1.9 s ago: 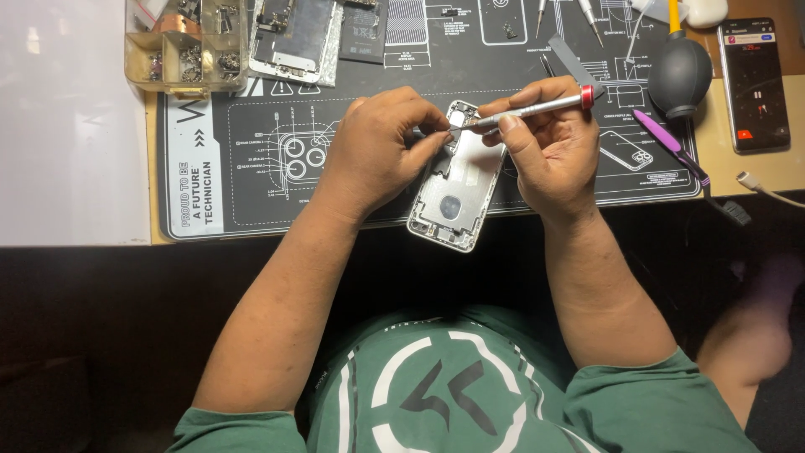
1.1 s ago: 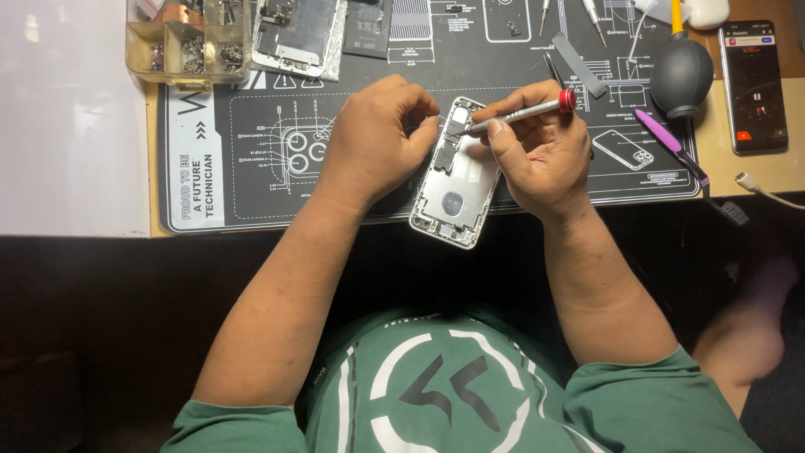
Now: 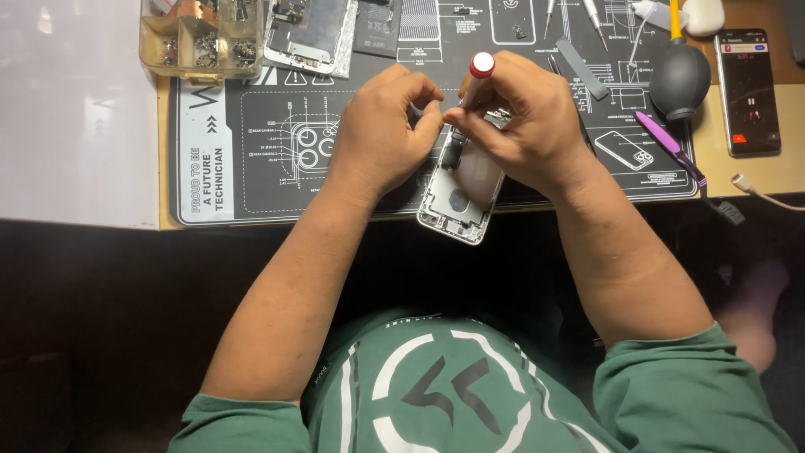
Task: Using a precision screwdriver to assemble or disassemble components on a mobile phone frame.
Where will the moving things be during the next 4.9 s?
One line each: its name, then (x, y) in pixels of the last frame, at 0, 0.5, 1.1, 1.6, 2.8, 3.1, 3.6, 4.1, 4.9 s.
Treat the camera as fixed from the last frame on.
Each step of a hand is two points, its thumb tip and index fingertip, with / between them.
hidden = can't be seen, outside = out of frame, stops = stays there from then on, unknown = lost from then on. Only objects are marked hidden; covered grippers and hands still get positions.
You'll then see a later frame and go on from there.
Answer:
silver precision screwdriver with red cap: (472, 88) (464, 98) (471, 99) (490, 92) (578, 95) (570, 82) (559, 99) (567, 94) (590, 88)
silver phone back frame: (465, 174) (465, 174) (465, 174) (465, 174) (460, 176) (464, 175) (491, 158) (492, 152) (485, 165)
left hand: (433, 109)/(437, 106) (433, 109)/(437, 108) (433, 110)/(436, 110) (445, 113)/(442, 110) (467, 145)/(473, 119) (471, 138)/(472, 119) (447, 113)/(448, 115) (459, 120)/(461, 92) (471, 189)/(489, 107)
right hand: (444, 108)/(471, 107) (472, 89)/(469, 55) (476, 83)/(475, 56) (491, 103)/(512, 45) (570, 83)/(569, 87) (566, 76)/(550, 76) (544, 98)/(550, 93) (551, 90)/(555, 92) (578, 84)/(585, 82)

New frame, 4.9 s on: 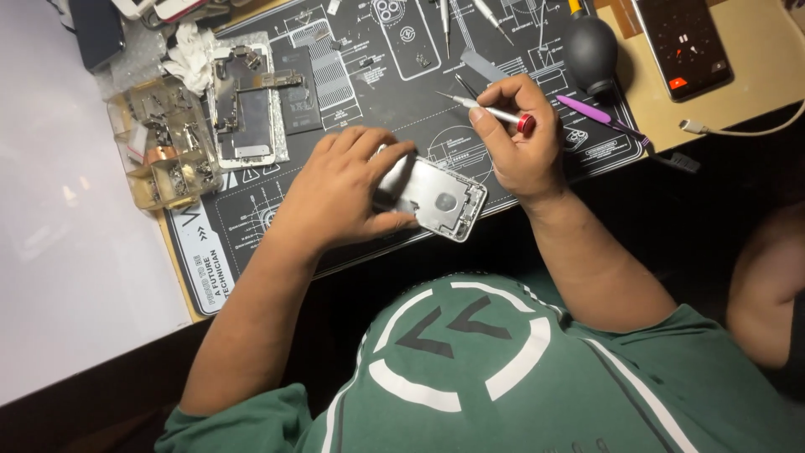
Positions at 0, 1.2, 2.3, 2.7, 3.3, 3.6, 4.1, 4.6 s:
silver precision screwdriver with red cap: (488, 111) (463, 128) (459, 138) (448, 158) (436, 173) (427, 167) (417, 164) (453, 174)
silver phone back frame: (428, 195) (406, 206) (436, 204) stops
left hand: (415, 226)/(410, 149) (402, 277)/(389, 204) (417, 242)/(428, 224) (405, 246)/(423, 216) (425, 238)/(419, 217) stops
right hand: (475, 111)/(482, 107) (447, 125)/(441, 118) (443, 136)/(440, 129) (429, 155)/(415, 148) (432, 174)/(413, 164) (420, 169)/(414, 165) (416, 171)/(408, 163) (433, 175)/(430, 171)

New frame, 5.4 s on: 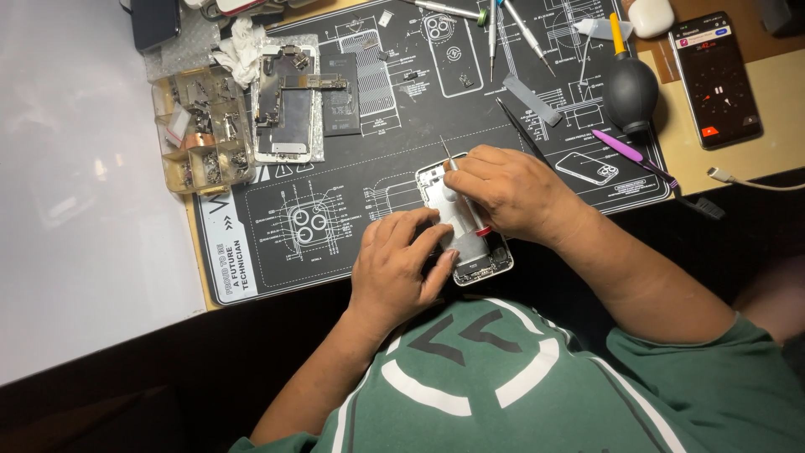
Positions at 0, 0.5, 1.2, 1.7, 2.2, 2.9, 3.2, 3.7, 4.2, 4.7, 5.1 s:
silver precision screwdriver with red cap: (463, 191) (459, 204) (490, 188) (495, 182) stops
left hand: (452, 251)/(448, 229) (453, 251)/(447, 229) (454, 252)/(449, 224) (445, 180)/(446, 171) (445, 175)/(446, 170) (449, 179)/(452, 171) (451, 183)/(451, 168) stops
right hand: (463, 184)/(450, 182) (463, 196)/(438, 182) (476, 183)/(474, 184) (475, 173)/(480, 172) (475, 173)/(479, 170) stops

